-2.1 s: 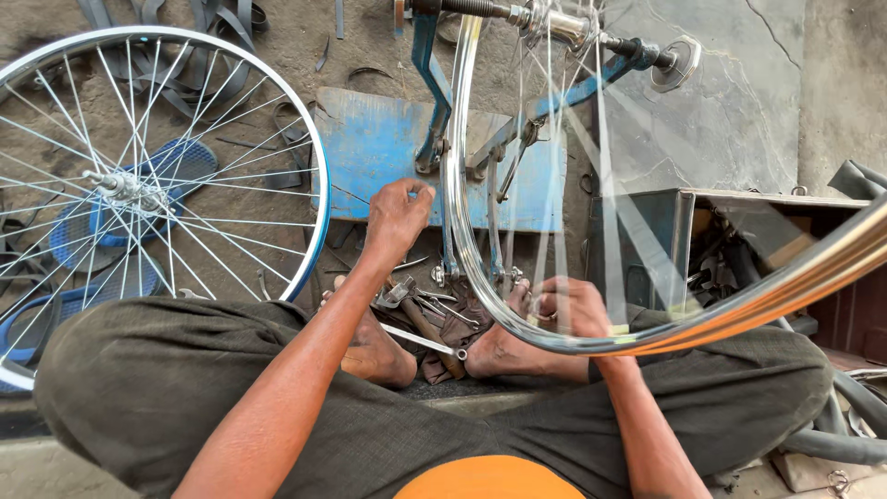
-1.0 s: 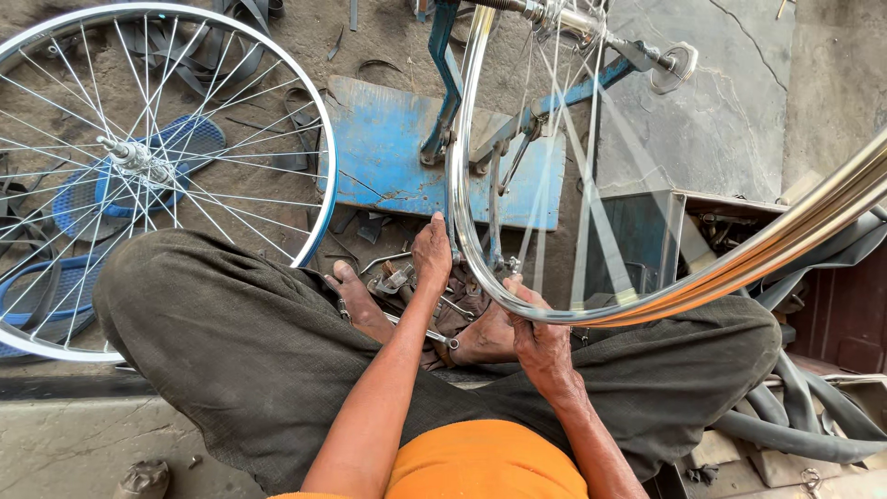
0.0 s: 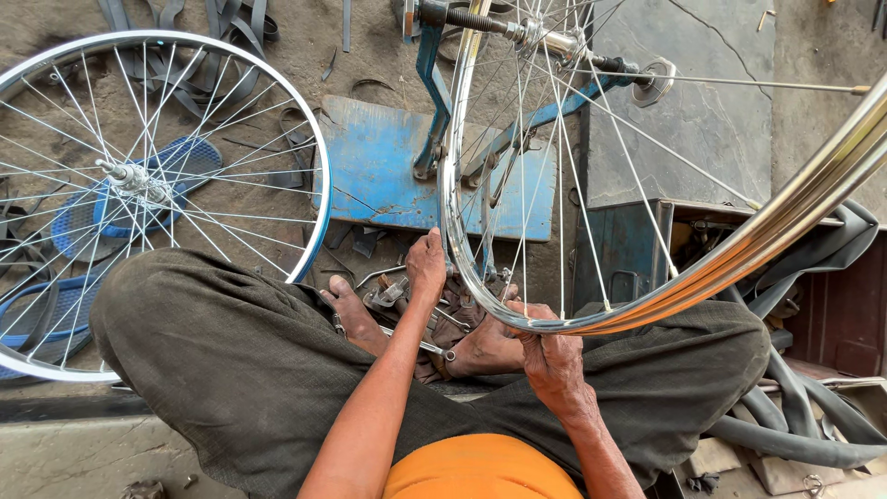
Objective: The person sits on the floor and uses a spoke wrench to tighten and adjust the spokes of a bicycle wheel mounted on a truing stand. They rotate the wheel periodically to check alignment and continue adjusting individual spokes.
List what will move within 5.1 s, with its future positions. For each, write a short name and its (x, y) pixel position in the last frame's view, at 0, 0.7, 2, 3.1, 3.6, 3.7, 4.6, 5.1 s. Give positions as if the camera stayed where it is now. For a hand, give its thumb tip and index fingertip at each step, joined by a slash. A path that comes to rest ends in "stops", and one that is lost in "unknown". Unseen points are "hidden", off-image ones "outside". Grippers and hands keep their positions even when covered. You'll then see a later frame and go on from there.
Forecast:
left hand: (434, 227)/(439, 250) (431, 225)/(434, 252) (431, 227)/(437, 244) (430, 229)/(434, 245) (429, 228)/(432, 247) (428, 228)/(431, 246) (434, 225)/(437, 248) (510, 233)/(486, 191)
right hand: (512, 324)/(511, 303) (692, 321)/(704, 284) (497, 310)/(497, 289) (688, 346)/(684, 322) (678, 292)/(671, 270) (748, 253)/(724, 241) (522, 325)/(519, 308) (522, 332)/(520, 313)

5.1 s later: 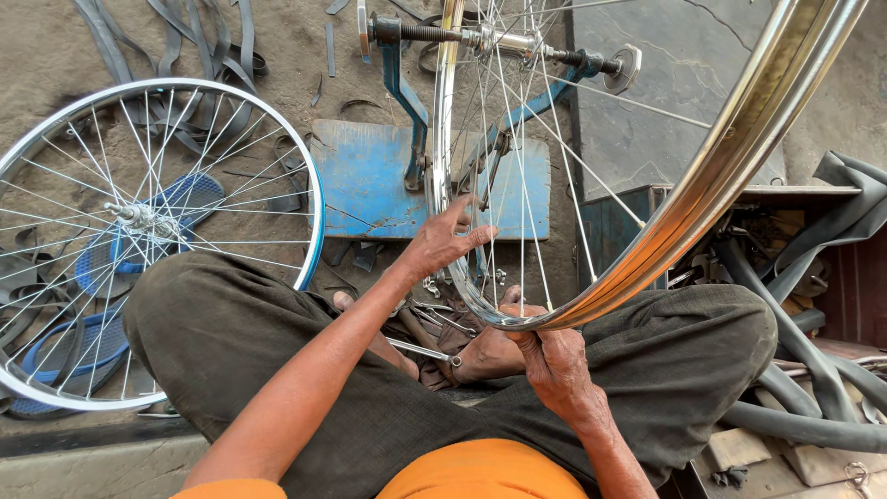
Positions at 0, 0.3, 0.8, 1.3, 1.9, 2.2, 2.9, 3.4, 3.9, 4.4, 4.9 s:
ring-shaped metal spoke wrench: hidden hidden (540, 311) (526, 281) (498, 259) (495, 251) (480, 271) (484, 267) (477, 274) (487, 269) (488, 269)
left hand: (495, 234)/(473, 196) (485, 204)/(465, 180) (491, 204)/(460, 182) (499, 222)/(478, 197) (492, 214)/(473, 181) (495, 217)/(476, 187) (494, 216)/(471, 185) (499, 217)/(464, 204) (487, 258)/(494, 251) (479, 274)/(489, 264) (478, 274)/(490, 260)
right hand: (512, 330)/(509, 311) (542, 319)/(529, 313) (550, 293)/(544, 288) (543, 282)/(536, 268) (510, 265)/(508, 246) (506, 255)/(505, 237) (485, 270)/(484, 260) (483, 272)/(489, 265) (483, 273)/(484, 264) (526, 261)/(520, 257) (530, 262)/(525, 257)

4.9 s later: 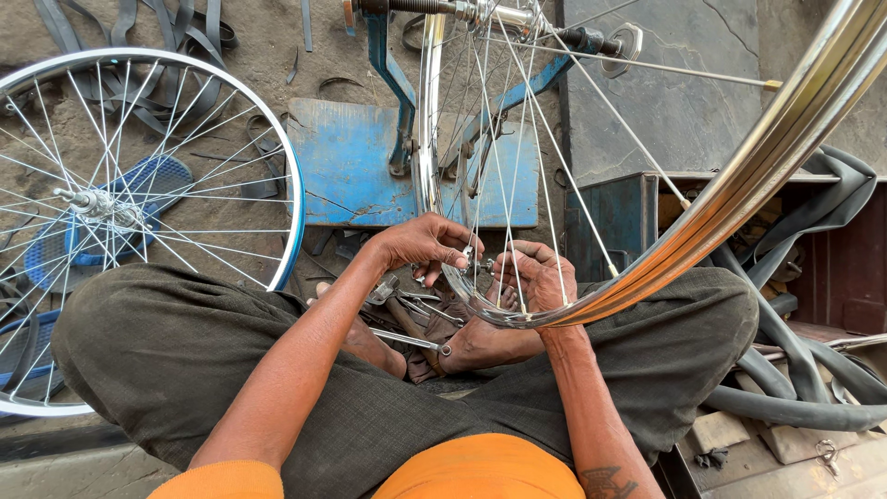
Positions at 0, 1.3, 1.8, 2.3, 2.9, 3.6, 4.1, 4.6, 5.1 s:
ring-shaped metal spoke wrench: (475, 258) (473, 252) (463, 247) (495, 241) (514, 258) (509, 256) (504, 254) (508, 255) (515, 254)
left hand: (465, 264)/(477, 249) (471, 246)/(449, 249) (471, 199)/(439, 176) (484, 221)/(461, 170) (455, 134)/(444, 126) (473, 183)/(453, 137) (522, 174)/(490, 179) (522, 166)/(494, 178) (455, 173)/(433, 163)
right hand: (519, 251)/(513, 245) (471, 252)/(468, 241) (472, 247)/(467, 234) (509, 235)/(504, 227) (529, 257)/(527, 242) (522, 255)/(518, 243) (519, 253)/(515, 243) (521, 252)/(517, 240) (532, 250)/(526, 238)

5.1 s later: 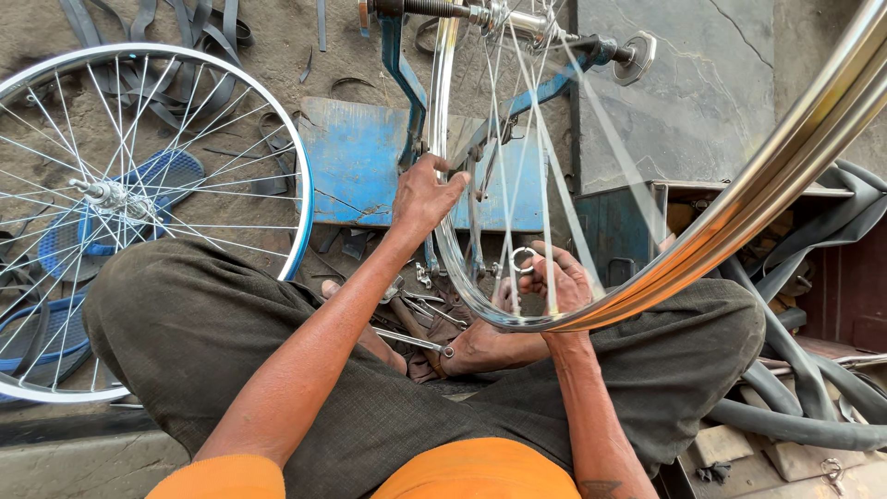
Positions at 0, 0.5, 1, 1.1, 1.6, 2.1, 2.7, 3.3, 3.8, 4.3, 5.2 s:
ring-shaped metal spoke wrench: (524, 261) (568, 276) hidden hidden hidden hidden hidden hidden hidden hidden hidden
left hand: (467, 179)/(445, 169) (423, 207)/(411, 219) (427, 225)/(421, 253) (428, 226)/(425, 252) (423, 220)/(425, 251) (421, 220)/(427, 250) (421, 221)/(427, 250) (422, 221)/(430, 247) (423, 219)/(434, 241) stops
right hand: (541, 257)/(536, 245) (588, 268)/(573, 256) (608, 291)/(585, 290) (649, 295)/(612, 288) (613, 314)/(606, 288) (493, 345)/(488, 327) (493, 324)/(497, 295) (492, 315)/(490, 290) (488, 315)/(487, 290) (489, 314)/(492, 286) (485, 318)/(495, 283)

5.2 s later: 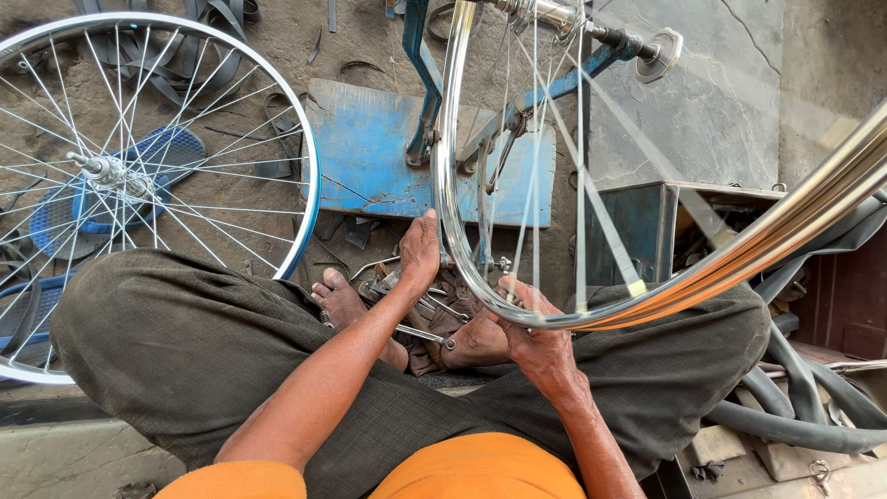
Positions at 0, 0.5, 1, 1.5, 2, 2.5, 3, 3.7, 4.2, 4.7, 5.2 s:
ring-shaped metal spoke wrench: hidden hidden hidden hidden hidden hidden hidden (517, 293) (500, 244) (488, 258) (494, 262)
left hand: (431, 213)/(438, 231) (431, 215)/(437, 229) (430, 213)/(436, 229) (432, 216)/(439, 228) (431, 214)/(437, 230) (434, 213)/(439, 233) (516, 210)/(483, 168) (513, 217)/(487, 174) (509, 216)/(484, 174) (510, 218)/(485, 176) (509, 233)/(493, 227)
right hand: (492, 315)/(504, 281) (493, 307)/(491, 284) (496, 302)/(492, 280) (605, 341)/(609, 312) (616, 321)/(619, 304) (547, 326)/(549, 307) (543, 328)/(550, 306) (532, 296)/(533, 278) (515, 248)/(510, 233) (501, 263)/(500, 250) (495, 267)/(500, 263)

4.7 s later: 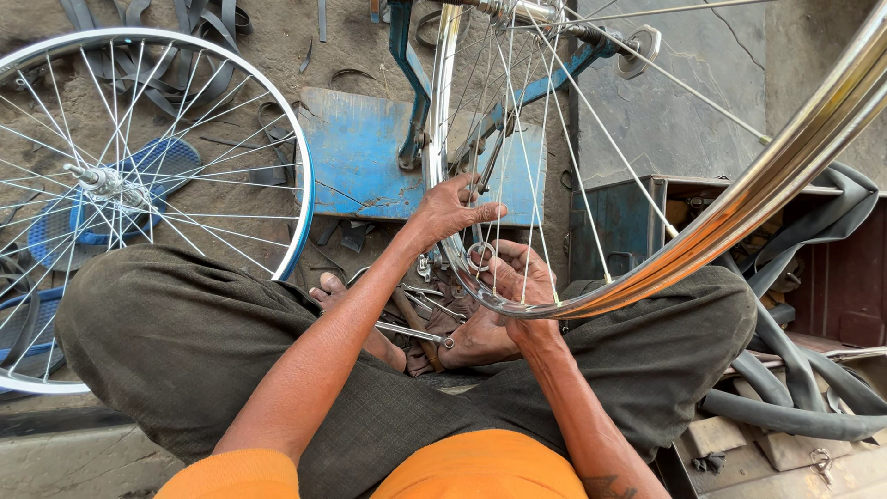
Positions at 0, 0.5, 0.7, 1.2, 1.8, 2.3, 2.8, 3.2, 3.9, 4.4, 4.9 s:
ring-shaped metal spoke wrench: (481, 255) (488, 259) (486, 261) (485, 260) (482, 267) (484, 264) (480, 259) (477, 256) (475, 261) (472, 257) (498, 251)
left hand: (502, 215)/(476, 176) (500, 230)/(485, 226) (493, 243)/(494, 250) (485, 254)/(493, 250) (495, 256)/(476, 260) (484, 257)/(464, 259) (472, 259)/(489, 243) (473, 259)/(484, 246) (482, 250)/(474, 249) (506, 221)/(474, 172) (516, 230)/(486, 198)
right hand: (494, 260)/(492, 247) (489, 264)/(494, 260) (493, 264)/(492, 255) (498, 271)/(492, 262) (492, 271)/(490, 255) (482, 255)/(479, 246) (485, 268)/(483, 253) (485, 272)/(483, 254) (481, 266)/(488, 249) (480, 276)/(481, 252) (513, 251)/(511, 233)

